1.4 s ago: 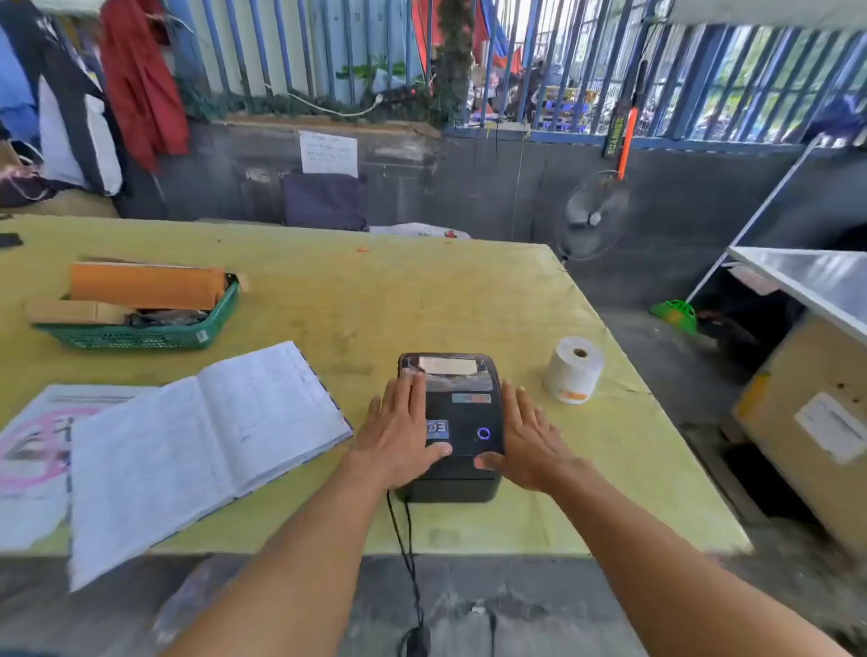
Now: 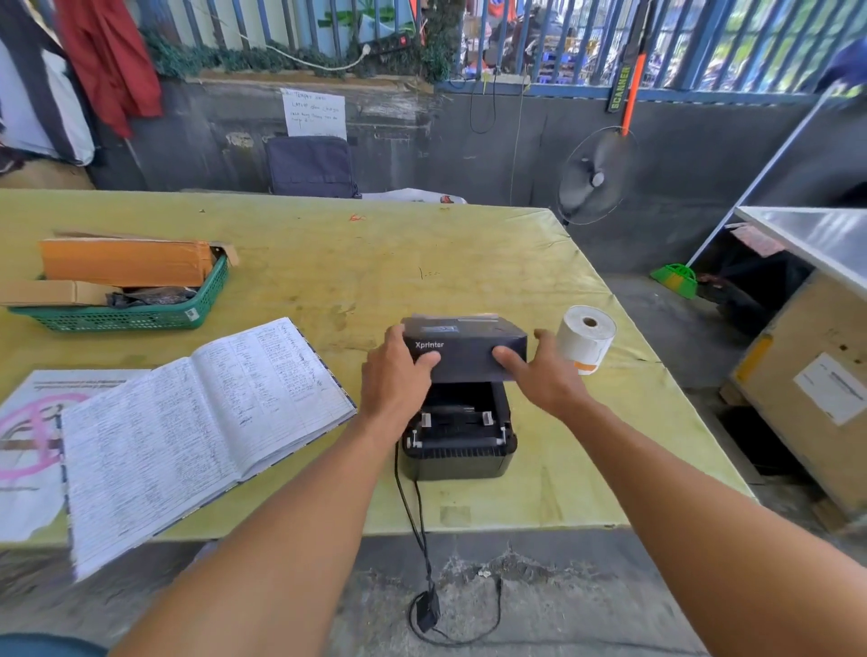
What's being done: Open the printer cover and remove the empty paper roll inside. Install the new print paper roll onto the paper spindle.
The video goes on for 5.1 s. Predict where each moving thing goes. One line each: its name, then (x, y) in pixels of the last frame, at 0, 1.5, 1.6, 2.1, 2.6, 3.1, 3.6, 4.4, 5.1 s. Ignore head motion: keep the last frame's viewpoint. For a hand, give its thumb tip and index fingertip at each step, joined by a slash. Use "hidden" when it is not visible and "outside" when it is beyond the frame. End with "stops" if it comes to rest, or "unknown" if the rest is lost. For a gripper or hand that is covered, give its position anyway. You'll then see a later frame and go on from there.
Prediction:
black label printer cover: (463, 347) (452, 278) stops
empty brown cardboard core: hidden (452, 368) (452, 368) (453, 369) (468, 322) (553, 415) (598, 409) (596, 385) (574, 375)
black spindle rod: hidden (486, 367) (487, 367) (489, 364) (534, 379) (579, 394) (626, 409) (622, 387) (648, 426)
black spindle end plate: hidden (485, 360) (486, 362) (484, 364) (506, 331) (588, 422) (656, 420) (660, 433) (654, 431)
black spindle end plate: hidden (419, 361) (420, 363) (421, 364) (428, 324) (506, 397) (553, 403) (553, 378) (533, 374)
left hand: (436, 350)/(402, 325) (402, 356)/(408, 332) (411, 382)/(413, 349) (427, 374)/(423, 360) (442, 308)/(443, 313) (541, 401)/(519, 395) (585, 402)/(563, 403) (583, 376)/(564, 379) (560, 365)/(548, 372)
right hand: (497, 352)/(537, 336) (500, 346)/(502, 331) (494, 372)/(492, 350) (478, 376)/(480, 362) (505, 314)/(493, 327) (589, 411)/(574, 422) (654, 427)/(665, 437) (640, 374)/(639, 400) (644, 381)/(650, 386)

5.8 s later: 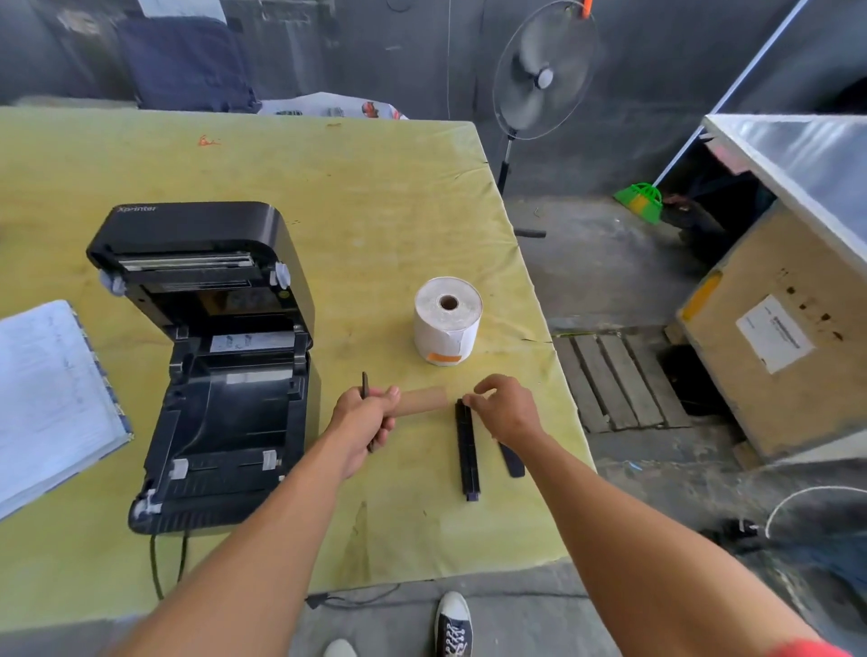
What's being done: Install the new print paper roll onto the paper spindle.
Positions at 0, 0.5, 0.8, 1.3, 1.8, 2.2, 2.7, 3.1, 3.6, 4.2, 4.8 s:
empty brown cardboard core: (415, 401) (429, 368) (445, 414) (426, 448) stops
black spindle end plate: (367, 405) (382, 395) (374, 422) (381, 455) (383, 462) stops
white paper roll: (447, 320) (447, 320) (447, 320) (447, 320) (447, 320) (447, 320) (445, 325) (451, 324) (422, 306) (395, 359) (410, 320)
orange tape strip: (446, 358) (446, 358) (446, 358) (446, 358) (446, 358) (446, 358) (443, 362) (448, 363) (438, 283) (451, 278) (457, 354)
left hand: (398, 389)/(391, 393) (390, 367)/(403, 380) (377, 402)/(384, 412) (374, 453)/(372, 456) (370, 448)/(360, 447) (360, 405)/(363, 407) (405, 348)/(424, 322) (449, 334)/(444, 309) (409, 271)/(403, 295) (362, 329)/(367, 357) (387, 285)/(391, 311)
right hand: (464, 397)/(477, 395) (452, 356)/(444, 360) (428, 390)/(445, 405) (409, 437)/(434, 426) (424, 431)/(441, 421) (434, 413)/(456, 413) (458, 384)/(480, 377) (469, 362)/(480, 342) (439, 307)/(441, 269) (447, 280)/(451, 290) (457, 353)/(459, 363)

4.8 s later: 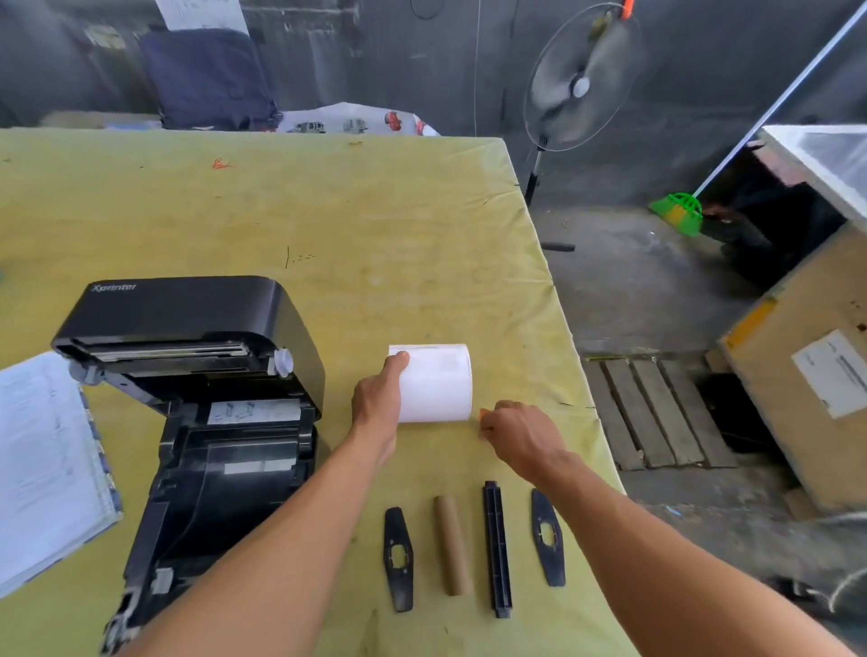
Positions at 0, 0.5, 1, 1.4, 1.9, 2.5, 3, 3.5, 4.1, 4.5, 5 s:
black spindle rod: (497, 547) (497, 547) (497, 547) (497, 547) (496, 547) (525, 378) (494, 426) (476, 446) (491, 428) (500, 423) (475, 428)
black spindle end plate: (547, 536) (547, 536) (547, 536) (547, 536) (547, 536) (547, 536) hidden hidden (546, 534) (525, 431) (476, 424)
white paper roll: (432, 383) (439, 392) (416, 444) (402, 463) (412, 428) (415, 406) (417, 428) (425, 435) (444, 421) (454, 417) (428, 418)
orange tape strip: (484, 416) (485, 437) (485, 437) (486, 437) (486, 437) (486, 437) (486, 437) (486, 437) (486, 437) hidden hidden
left hand: (407, 354)/(411, 377) (414, 361)/(416, 387) (372, 418)/(385, 442) (357, 442)/(372, 466) (380, 402)/(385, 420) (382, 376)/(386, 401) (379, 404)/(379, 433) (388, 408)/(389, 434) (416, 390)/(409, 419) (425, 381)/(422, 412) (391, 386)/(388, 418)
right hand: (485, 422)/(487, 431) (486, 426)/(483, 439) (444, 457)/(444, 460) (420, 472)/(427, 486) (489, 503)/(500, 482) (557, 359)/(584, 357) (503, 417)/(529, 422) (483, 428)/(477, 449) (541, 515)/(553, 499) (524, 405)/(529, 405) (487, 418)/(465, 428)

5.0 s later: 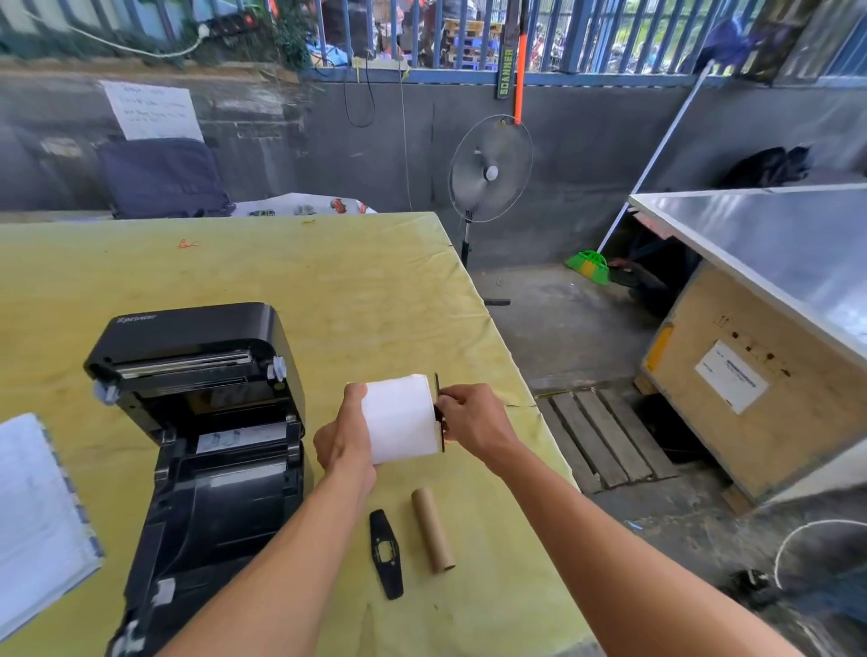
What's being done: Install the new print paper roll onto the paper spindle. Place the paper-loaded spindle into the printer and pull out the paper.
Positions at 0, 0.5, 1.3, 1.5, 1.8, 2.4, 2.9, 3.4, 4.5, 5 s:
black spindle rod: (439, 413) (421, 416) (400, 420) (395, 421) (387, 423) (410, 433) (383, 435) (319, 461) hidden hidden
black spindle end plate: (439, 412) (423, 422) (411, 432) (434, 426) (483, 396) (502, 385) (480, 380) (420, 414) hidden hidden
black spindle end plate: (386, 553) (386, 553) (386, 553) (386, 553) (386, 553) (371, 520) (381, 433) (323, 459) hidden hidden
white paper roll: (400, 419) (374, 425) (377, 459) (394, 454) (438, 423) (459, 423) (435, 422) (376, 451) (176, 507) (200, 487)
left hand: (368, 384)/(366, 415) (341, 391)/(340, 420) (339, 418)/(343, 446) (362, 411)/(364, 437) (352, 429)/(365, 452) (379, 532)/(379, 536) (380, 462)/(395, 428) (313, 466)/(325, 441) (128, 509)/(144, 534) (164, 502)/(173, 520)
right hand: (447, 402)/(431, 415) (444, 421)/(427, 409) (398, 415)/(412, 440) (414, 417)/(433, 439) (460, 393)/(468, 413) (478, 391)/(484, 411) (453, 386)/(468, 410) (398, 414)/(416, 434) (189, 494)/(241, 471) (197, 487)/(256, 456)

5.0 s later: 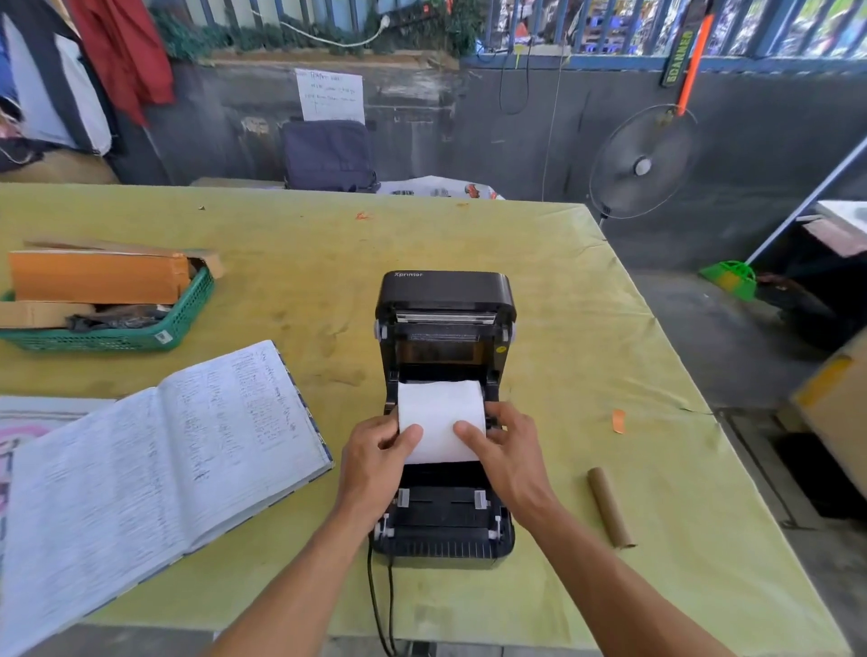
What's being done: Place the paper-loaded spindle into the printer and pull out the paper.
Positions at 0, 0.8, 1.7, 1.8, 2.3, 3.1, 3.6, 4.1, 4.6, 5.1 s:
left hand: (418, 427)/(420, 443) (417, 431)/(415, 414) (415, 430)/(406, 384) (414, 440)/(409, 388) (411, 464)/(415, 415) (392, 484)/(401, 475) (417, 497)/(414, 507) (401, 501)/(412, 506) (392, 522)/(401, 522) (393, 532)/(402, 542)
right hand: (451, 420)/(474, 406) (451, 431)/(472, 420) (454, 441)/(459, 385) (457, 450)/(454, 399) (456, 455)/(458, 446) (487, 518)/(474, 502) (484, 531)/(472, 513) (490, 538)/(472, 525) (491, 543)/(473, 532) (492, 563)/(476, 548)

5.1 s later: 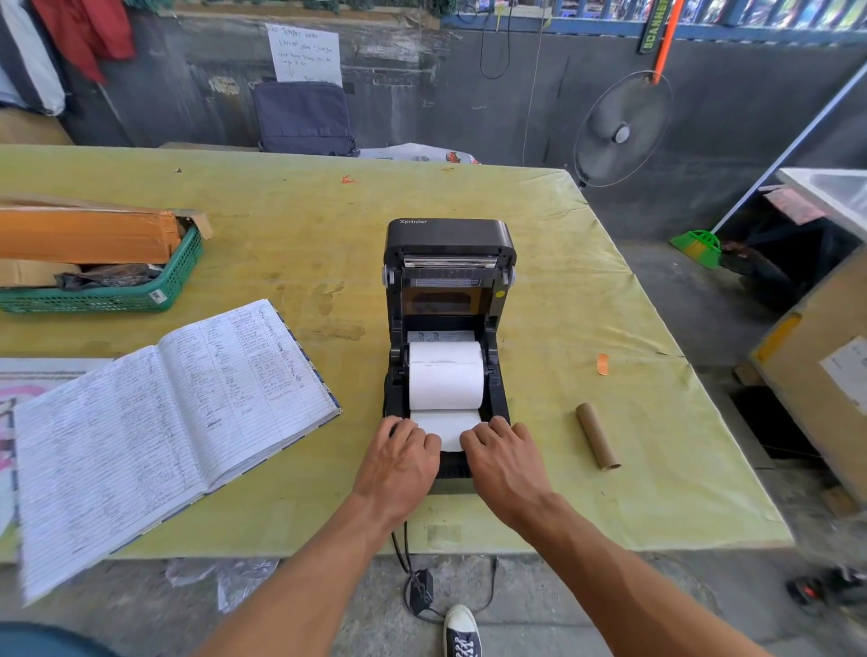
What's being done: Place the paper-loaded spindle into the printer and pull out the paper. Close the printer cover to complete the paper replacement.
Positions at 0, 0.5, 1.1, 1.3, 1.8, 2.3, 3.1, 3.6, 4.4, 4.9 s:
black label printer cover: (448, 268) (448, 268) (448, 268) (448, 268) (448, 268) (448, 268) (447, 264) (454, 319) (451, 386) (451, 396)
left hand: (407, 461)/(417, 467) (419, 475)/(421, 485) (425, 513)/(425, 510) (427, 523)/(424, 515) (428, 468)/(431, 460) (428, 473)/(426, 461) (399, 247)/(402, 285) (394, 329)/(385, 370) (401, 438)/(388, 459) (402, 449)/(384, 470)
right hand: (497, 482)/(483, 469) (497, 494)/(477, 481) (496, 534)/(483, 506) (490, 538)/(482, 516) (472, 478)/(461, 464) (459, 476)/(467, 460) (503, 243)/(495, 275) (503, 336)/(498, 343) (519, 419)/(513, 455) (511, 433)/(510, 459)

